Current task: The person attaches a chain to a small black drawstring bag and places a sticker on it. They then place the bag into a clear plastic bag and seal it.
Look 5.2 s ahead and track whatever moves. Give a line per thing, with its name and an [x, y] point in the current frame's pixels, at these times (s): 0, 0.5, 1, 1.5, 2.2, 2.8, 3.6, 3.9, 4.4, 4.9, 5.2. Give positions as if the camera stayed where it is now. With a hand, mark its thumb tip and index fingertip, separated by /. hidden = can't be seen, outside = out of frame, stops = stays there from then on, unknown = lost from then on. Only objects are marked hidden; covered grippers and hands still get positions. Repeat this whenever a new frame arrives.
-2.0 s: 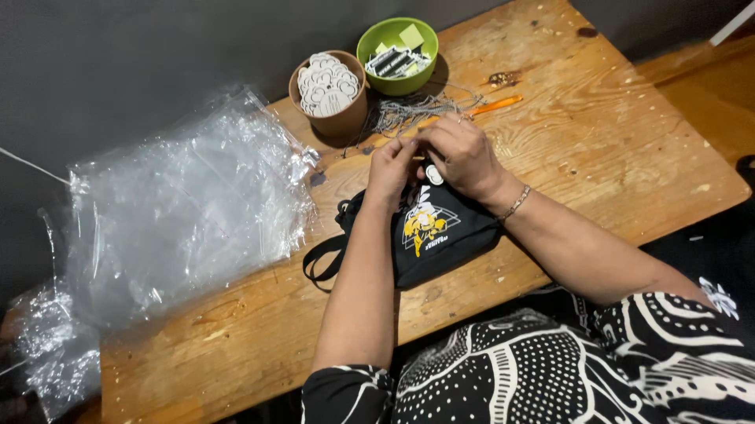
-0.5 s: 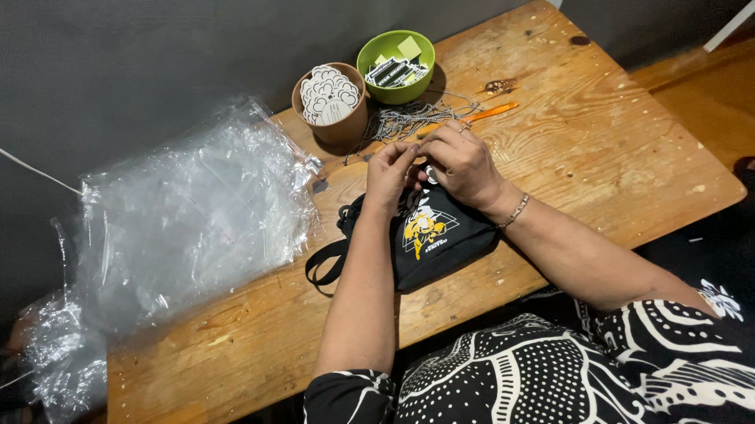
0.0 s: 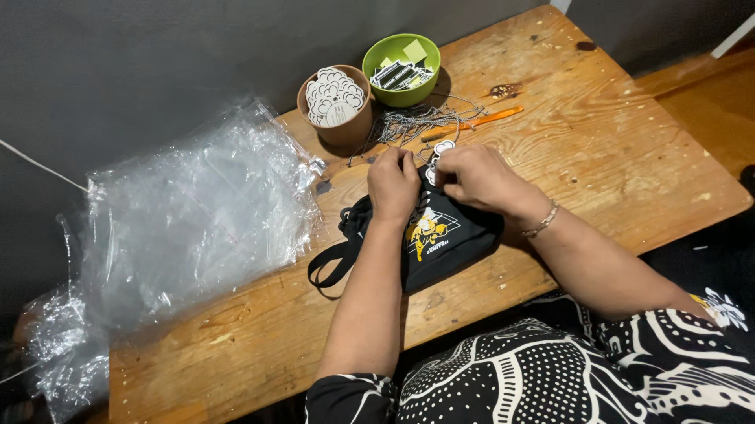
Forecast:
black printed pouch with strap: [427, 239] [427, 237] [426, 227] [425, 219] [426, 225] [427, 228] [432, 226] [429, 223] [424, 219] [414, 224] [413, 224]
left hand: [408, 154]/[407, 158] [423, 155]/[414, 157] [439, 193]/[432, 179] [445, 200]/[423, 170] [442, 191]/[417, 163] [443, 194]/[417, 164] [444, 195]/[416, 166] [443, 194]/[415, 165] [434, 225]/[409, 190] [416, 240]/[387, 207] [414, 244]/[380, 212]
right hand: [445, 187]/[444, 180] [450, 199]/[447, 194] [452, 197]/[450, 186] [453, 183]/[451, 180] [444, 184]/[447, 182] [447, 204]/[444, 200] unknown

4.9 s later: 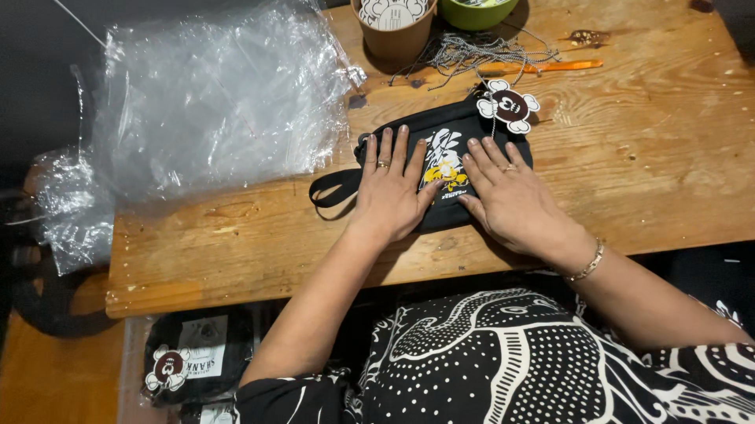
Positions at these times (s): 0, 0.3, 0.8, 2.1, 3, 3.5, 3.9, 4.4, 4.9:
black printed pouch with strap: [447, 166] [446, 166] [452, 166] [450, 160] [457, 152] stops
skull-and-crossbones hang tag: [508, 106] [508, 106] [508, 106] [495, 119] [507, 102] stops
left hand: [445, 183]/[422, 142] [443, 186]/[414, 145] [466, 176]/[444, 133] [466, 164]/[461, 117] [481, 160]/[485, 117] stops
right hand: [458, 202]/[463, 160] [458, 203]/[463, 162] [465, 168]/[464, 138] [495, 157]/[500, 143] [498, 60]/[508, 58] outside [475, 9]/outside outside [466, 5]/outside

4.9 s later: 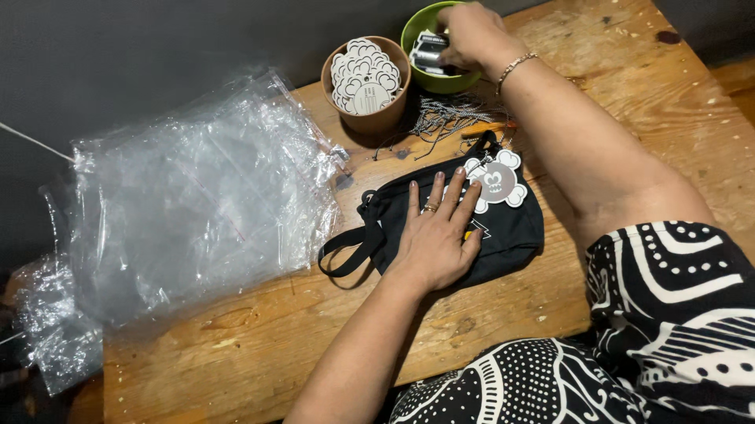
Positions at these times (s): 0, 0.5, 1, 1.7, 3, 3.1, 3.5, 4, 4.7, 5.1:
black printed pouch with strap: [457, 224] [457, 226] [461, 245] [461, 245] [467, 214] [467, 214] [467, 213] [467, 213] [475, 210] [470, 208]
skull-and-crossbones hang tag: [494, 181] [494, 181] [494, 181] [494, 181] [494, 181] [494, 181] [494, 181] [494, 181] [516, 168] [510, 170]
black-and-white lettered sticker: [432, 51] [459, 23] [452, 177] [451, 200] [454, 244] [457, 242] [462, 239] [464, 233] [472, 225] [474, 229]
left hand: [481, 232]/[478, 182] [481, 234]/[478, 185] [419, 198]/[422, 186] [417, 185]/[428, 198] [459, 227]/[421, 181] [466, 247]/[423, 185] [465, 250]/[427, 191] [466, 249]/[436, 193] [482, 241]/[454, 196] [472, 239]/[457, 197]
right hand: [435, 66]/[437, 32] [482, 14]/[490, 20] [460, 183]/[465, 161] [470, 179]/[469, 170] [469, 218]/[470, 208] [474, 222]/[475, 212] [481, 220]/[482, 210] [480, 210]/[483, 204] [527, 144]/[532, 127] [511, 152]/[517, 130]

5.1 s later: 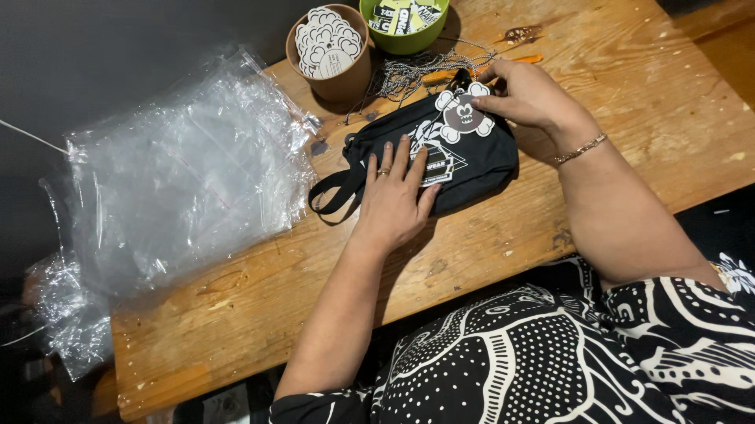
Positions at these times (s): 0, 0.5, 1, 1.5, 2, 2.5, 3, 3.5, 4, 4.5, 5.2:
black printed pouch with strap: [436, 158] [437, 160] [436, 162] [434, 167] [435, 181] [443, 181] [453, 174] [459, 173] [460, 169] [457, 172] [453, 173]
skull-and-crossbones hang tag: [465, 113] [465, 115] [466, 122] [468, 130] [463, 154] [474, 159] [494, 154] [503, 148] [501, 146] [493, 151] [483, 154]
black-and-white lettered sticker: [429, 166] [423, 165] [422, 171] [419, 174] [414, 183] [435, 178] stops
left hand: [439, 186]/[423, 149] [432, 182]/[419, 152] [430, 191]/[421, 161] [434, 180]/[408, 165] [428, 170]/[395, 143] [384, 158]/[364, 153] [389, 152]/[374, 148] [391, 160]/[385, 139] [375, 168]/[388, 130] [360, 137]/[349, 128] [413, 148]/[404, 134]
right hand: [474, 104]/[480, 82] [475, 110]/[485, 91] [478, 120]/[495, 105] [446, 130]/[460, 89] [448, 149]/[477, 117] [442, 133]/[444, 121] [441, 134]/[437, 114] [440, 126]/[435, 124] [425, 123]/[425, 120] [423, 127]/[423, 125] [417, 128]/[413, 125]

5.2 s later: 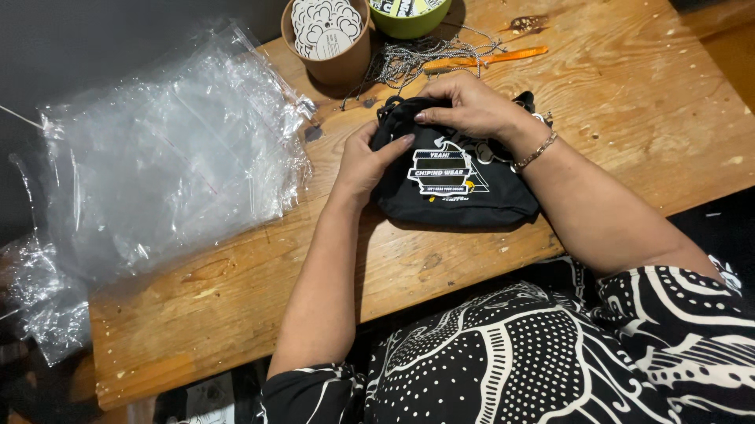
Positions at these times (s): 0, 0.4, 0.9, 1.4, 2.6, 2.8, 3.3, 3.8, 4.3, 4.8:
black printed pouch with strap: [453, 166] [456, 168] [455, 168] [455, 168] [454, 172] [452, 171] [444, 164] [434, 163] stops
skull-and-crossbones hang tag: [498, 147] [501, 151] [502, 149] [502, 149] [508, 152] [511, 142] [492, 134] [493, 120] [491, 122] [495, 116]
black-and-white lettered sticker: [440, 172] [440, 172] [440, 172] [440, 172] [440, 172] [432, 180] [426, 169] [423, 173] [430, 174] [435, 176]
left hand: [413, 138]/[404, 123] [413, 129]/[407, 125] [396, 132]/[388, 127] [399, 132]/[392, 131] [403, 131]/[385, 111] [442, 158]/[414, 119] [436, 157]/[395, 124] [419, 159]/[389, 128] [418, 164]/[407, 125] [422, 164]/[406, 127]
right hand: [417, 118]/[413, 114] [423, 141]/[419, 120] [419, 135]/[425, 117] [419, 143]/[427, 130] [420, 127]/[433, 117] [421, 127]/[422, 113] [438, 94]/[430, 85] [440, 172]/[436, 131] [437, 174]/[433, 131] [432, 174]/[441, 117]

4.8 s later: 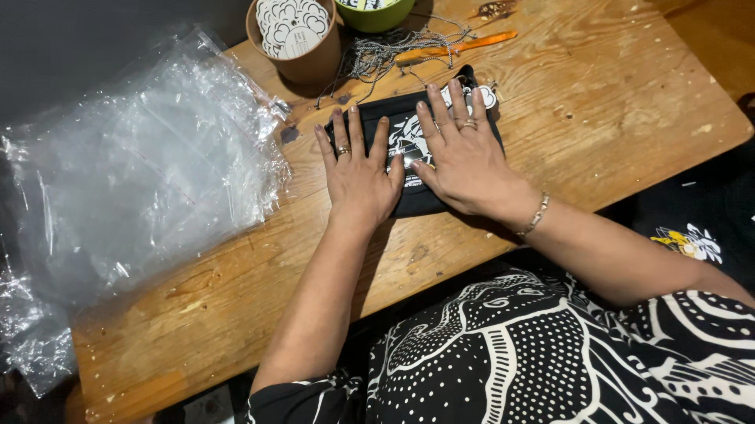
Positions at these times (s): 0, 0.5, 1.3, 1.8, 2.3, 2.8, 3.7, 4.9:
black printed pouch with strap: [416, 153] [416, 156] [417, 154] [416, 150] [417, 151] [426, 160] [442, 150] [433, 149]
skull-and-crossbones hang tag: [468, 104] [466, 108] [466, 112] [466, 112] [466, 112] [466, 138] [494, 170] [492, 176]
left hand: [402, 157]/[383, 121] [402, 159]/[376, 123] [396, 153]/[388, 125] [397, 160]/[383, 144] [403, 174]/[383, 151] [389, 141]/[360, 112] [378, 116]/[368, 103] [265, 136]/[252, 145]
right hand: [412, 166]/[416, 109] [414, 167]/[417, 113] [412, 176]/[402, 137] [423, 176]/[415, 151] [431, 171]/[421, 160] [449, 106]/[471, 117] [449, 120]/[453, 114] [436, 145]/[432, 126]

